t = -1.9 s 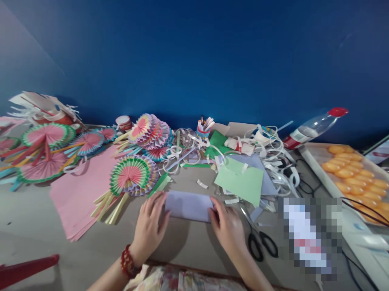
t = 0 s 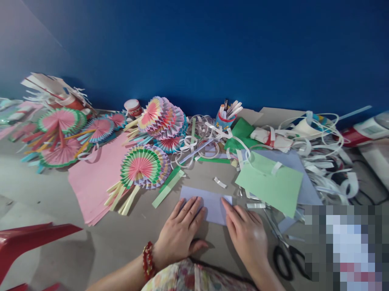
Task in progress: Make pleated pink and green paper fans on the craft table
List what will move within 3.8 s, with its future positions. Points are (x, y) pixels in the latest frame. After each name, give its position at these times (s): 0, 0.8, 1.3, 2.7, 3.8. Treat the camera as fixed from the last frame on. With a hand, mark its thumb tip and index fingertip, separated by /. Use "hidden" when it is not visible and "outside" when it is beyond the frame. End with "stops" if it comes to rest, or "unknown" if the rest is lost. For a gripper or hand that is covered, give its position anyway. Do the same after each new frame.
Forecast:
left hand: (207, 247)/(206, 209) (207, 247)/(207, 209) (208, 246)/(209, 210) (206, 242)/(209, 212) (191, 252)/(196, 214)
right hand: (229, 213)/(222, 199) (229, 212)/(223, 199) (229, 212)/(224, 200) (233, 210)/(227, 200) (230, 243)/(223, 224)

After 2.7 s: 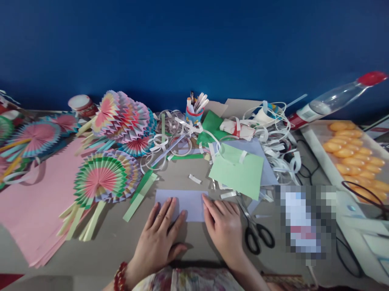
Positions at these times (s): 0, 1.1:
left hand: (185, 244)/(186, 212) (171, 260)/(172, 219)
right hand: (208, 206)/(202, 196) (207, 239)/(199, 222)

